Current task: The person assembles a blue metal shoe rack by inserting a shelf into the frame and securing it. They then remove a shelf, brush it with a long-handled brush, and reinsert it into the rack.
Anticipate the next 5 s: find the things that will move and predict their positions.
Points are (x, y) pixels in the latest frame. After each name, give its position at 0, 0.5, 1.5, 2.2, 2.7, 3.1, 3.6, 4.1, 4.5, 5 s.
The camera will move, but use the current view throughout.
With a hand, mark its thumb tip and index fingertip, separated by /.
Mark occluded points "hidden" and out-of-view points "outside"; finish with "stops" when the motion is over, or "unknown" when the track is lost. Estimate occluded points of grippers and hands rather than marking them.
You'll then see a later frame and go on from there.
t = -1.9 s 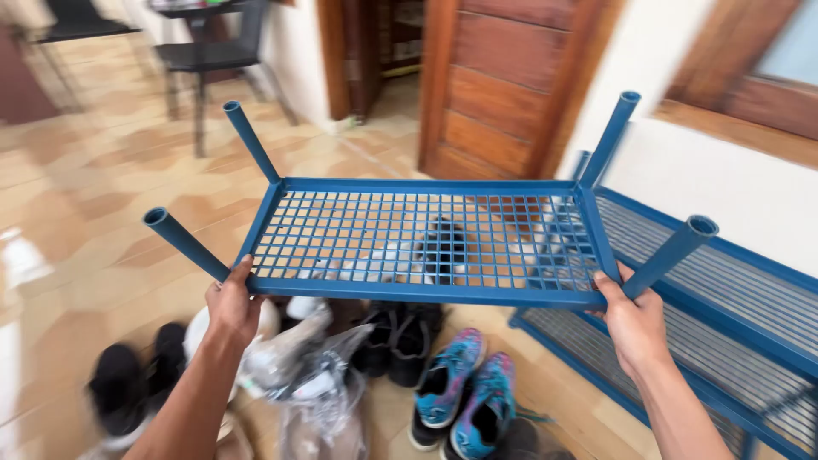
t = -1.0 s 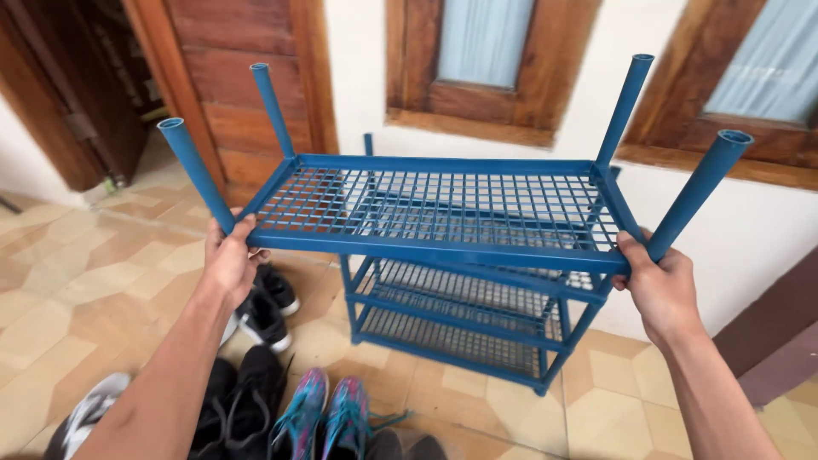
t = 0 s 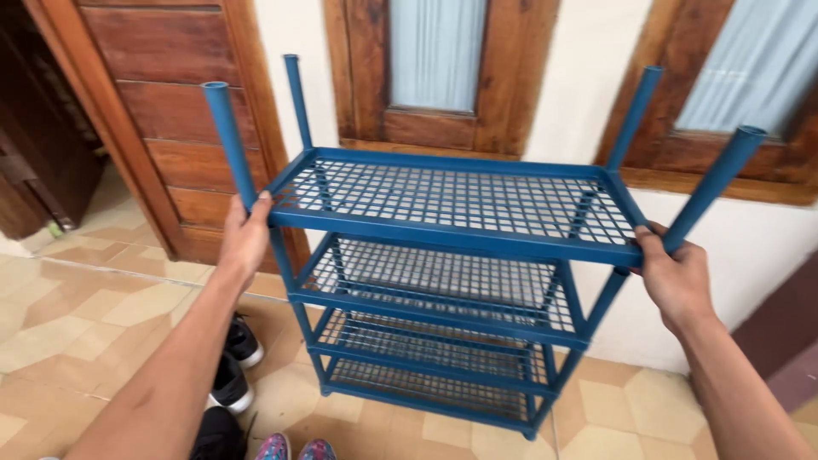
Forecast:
blue mesh shelf with four posts: (455, 204) (451, 209) (393, 215) (358, 222) (381, 214) (379, 213) (382, 212) (379, 222) stops
blue tiered shoe rack: (435, 335) (435, 335) (396, 348) (424, 351) (433, 339) (437, 339) (433, 336) (431, 340) (411, 344) (402, 355)
left hand: (264, 195)/(268, 193) (273, 204)/(267, 201) (447, 221)/(452, 206) (527, 229)/(507, 217) (537, 215)/(510, 219) (528, 211)/(498, 230) (532, 214)/(500, 231) (535, 214)/(502, 219) (478, 233)/(479, 225) (474, 247)/(460, 259)
right hand: (645, 230)/(637, 230) (624, 229)/(623, 232) (500, 282)/(535, 263) (518, 290)/(506, 275) (524, 272)/(528, 254) (519, 250)/(517, 240) (518, 250)/(517, 237) (516, 255)/(517, 242) (498, 309)/(491, 292) (451, 341)/(450, 355)

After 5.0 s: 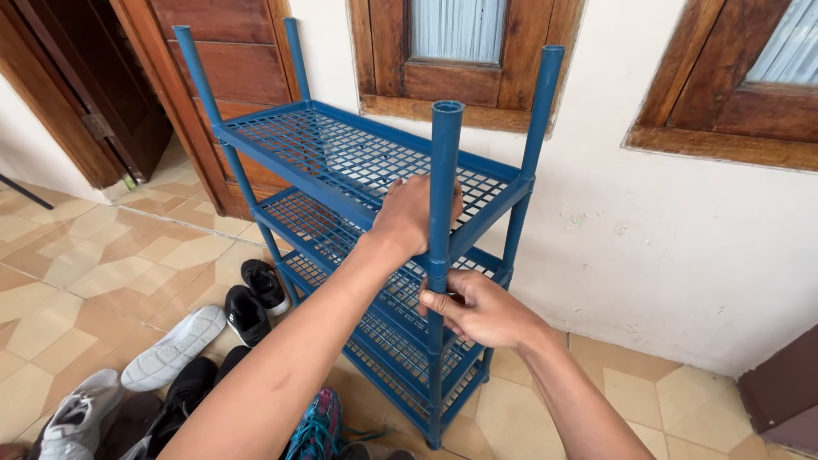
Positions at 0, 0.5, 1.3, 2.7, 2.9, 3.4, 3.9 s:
blue mesh shelf with four posts: (368, 166) (375, 159) (385, 160) (486, 172) (498, 176) (504, 179) (509, 191)
blue tiered shoe rack: (383, 307) (383, 305) (392, 299) (458, 302) (453, 307) (460, 317) (458, 330)
left hand: (466, 202)/(452, 215) (461, 194)/(472, 192) (323, 162)/(331, 156) (391, 198)/(395, 181) (335, 200)/(322, 176) (354, 222)/(350, 223) (371, 253)/(369, 247)
right hand: (427, 296)/(426, 311) (441, 283)/(448, 306) (389, 221)/(384, 181) (423, 228)/(412, 182) (453, 221)/(431, 190) (487, 220)/(466, 193) (351, 193)/(378, 158)

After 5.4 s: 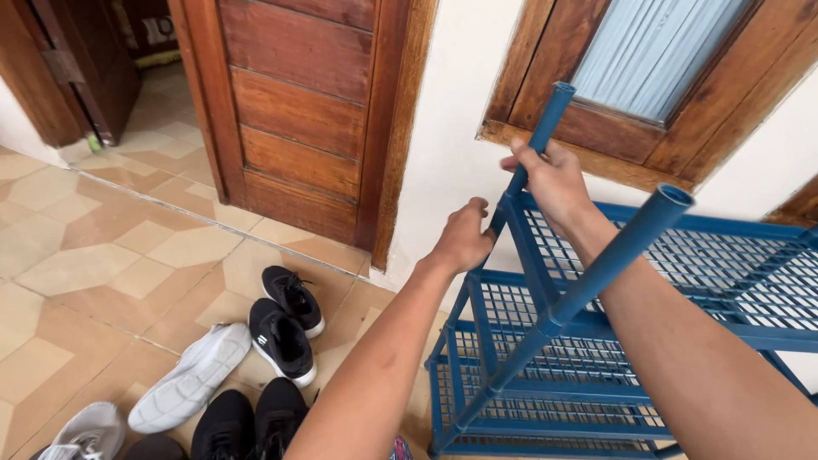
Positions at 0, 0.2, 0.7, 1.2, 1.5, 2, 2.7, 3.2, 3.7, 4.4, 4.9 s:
blue mesh shelf with four posts: (697, 268) (682, 255) (698, 272) (756, 318) (758, 328) (759, 325) (781, 336) (794, 342) (751, 289) (653, 250) (670, 251)
blue tiered shoe rack: (575, 373) (572, 358) (558, 367) (589, 405) (598, 413) (600, 412) (632, 438) outside (656, 429) (597, 404) (625, 411)
left hand: (487, 234)/(484, 208) (501, 226)/(501, 206) (523, 236)/(527, 240) (559, 271)/(566, 272) (573, 279)/(567, 276) (575, 282)/(564, 283) (565, 286)/(582, 275) outside/(612, 405) (558, 320)/(538, 316) (457, 242)/(429, 209) (524, 278)/(519, 201)
right hand: (516, 140)/(515, 158) (514, 133)/(510, 163) (545, 139)/(539, 174) (578, 170)/(576, 207) (577, 214)/(600, 234) (579, 216)/(593, 241) (577, 238)/(580, 243) (624, 281)/(609, 267) (687, 294)/(680, 283) outside outside

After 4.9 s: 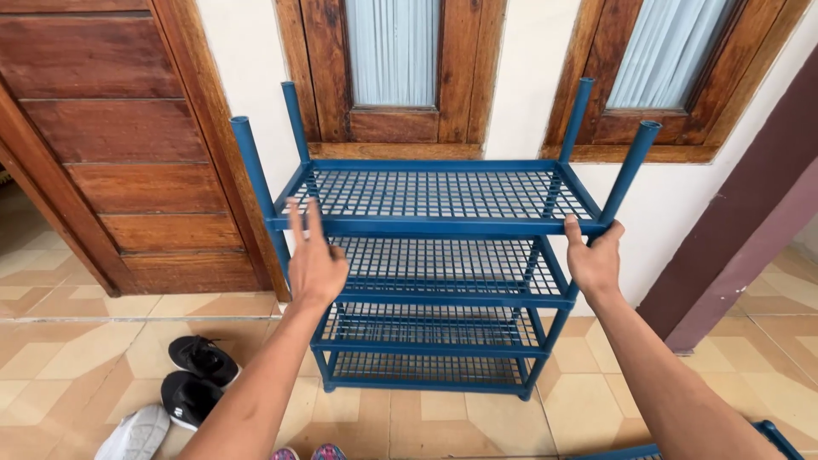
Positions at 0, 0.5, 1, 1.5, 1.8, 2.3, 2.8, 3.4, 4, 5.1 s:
blue mesh shelf with four posts: (435, 197) (431, 193) (427, 193) (424, 193) (426, 192) (428, 188) (384, 198) (339, 223) (343, 223) (300, 224)
blue tiered shoe rack: (429, 322) (434, 321) (433, 326) (436, 324) (435, 323) (442, 318) (416, 331) (395, 358) (419, 377) (385, 389)
left hand: (334, 252)/(309, 196) (331, 267)/(328, 205) (330, 264)/(322, 207) (327, 263)/(318, 206) (325, 264)/(318, 205) (326, 260)/(317, 201) (355, 266)/(312, 222) (342, 273)/(291, 270) (433, 313)/(358, 288) (309, 310)/(271, 292)
right hand: (566, 217)/(598, 222) (566, 239)/(590, 219) (563, 263)/(589, 226) (562, 267)/(587, 227) (564, 269)/(586, 228) (570, 258)/(582, 243) (498, 290)/(499, 285) (434, 366)/(407, 339) (474, 260)/(471, 213) (432, 266)/(420, 223)

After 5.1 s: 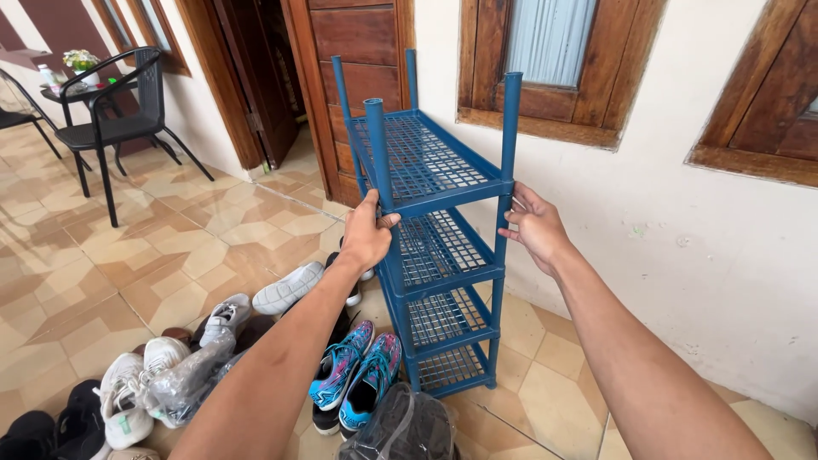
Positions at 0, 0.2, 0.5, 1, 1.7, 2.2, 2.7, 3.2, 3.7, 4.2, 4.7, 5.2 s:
blue mesh shelf with four posts: (422, 160) (423, 152) (425, 153) (432, 154) (445, 155) (440, 154) (465, 154) (503, 154) (510, 155) stops
blue tiered shoe rack: (435, 300) (435, 296) (436, 297) (439, 300) (451, 293) (448, 293) (458, 284) (479, 273) (502, 273) stops
left hand: (399, 213)/(384, 196) (396, 206)/(386, 196) (404, 208)/(392, 194) (417, 213)/(398, 192) (468, 221)/(459, 204) (457, 209)/(439, 192) (492, 223)/(496, 199) (459, 223)/(459, 194) (542, 292)/(555, 282) outside outside outside
right hand: (507, 218)/(516, 184) (515, 225)/(521, 194) (514, 234)/(522, 206) (519, 240)/(527, 212) (546, 244)/(551, 216) (549, 246)/(553, 222) (486, 248)/(496, 240) (591, 229)/(602, 226) (676, 303)/(689, 283) outside outside outside

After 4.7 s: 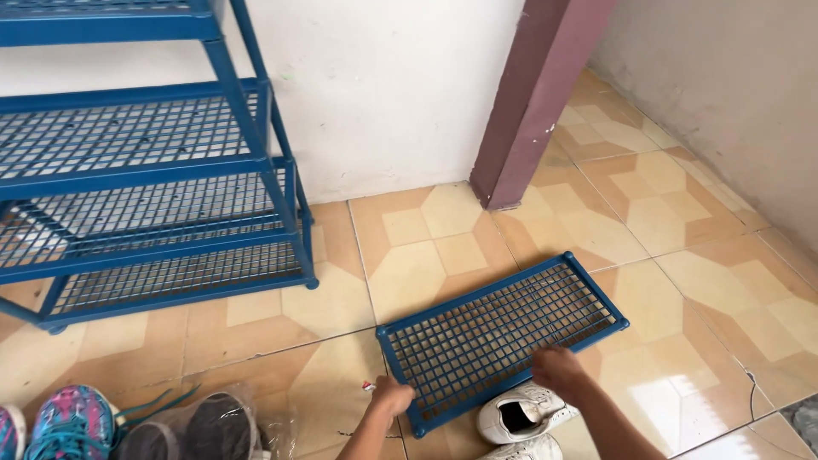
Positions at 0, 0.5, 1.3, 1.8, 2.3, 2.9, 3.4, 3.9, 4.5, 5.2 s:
flat blue mesh shelf: (501, 339) (493, 328) (370, 297) (259, 272) (101, 278) outside outside outside hidden hidden
left hand: (406, 394)/(394, 388) (407, 368)/(407, 365) (205, 371)/(216, 366) (31, 395)/(58, 407) outside outside outside outside unknown
right hand: (533, 350)/(529, 355) (537, 353)/(534, 363) (474, 294)/(461, 288) (352, 282)/(338, 259) (165, 280)/(156, 251) outside outside outside unknown

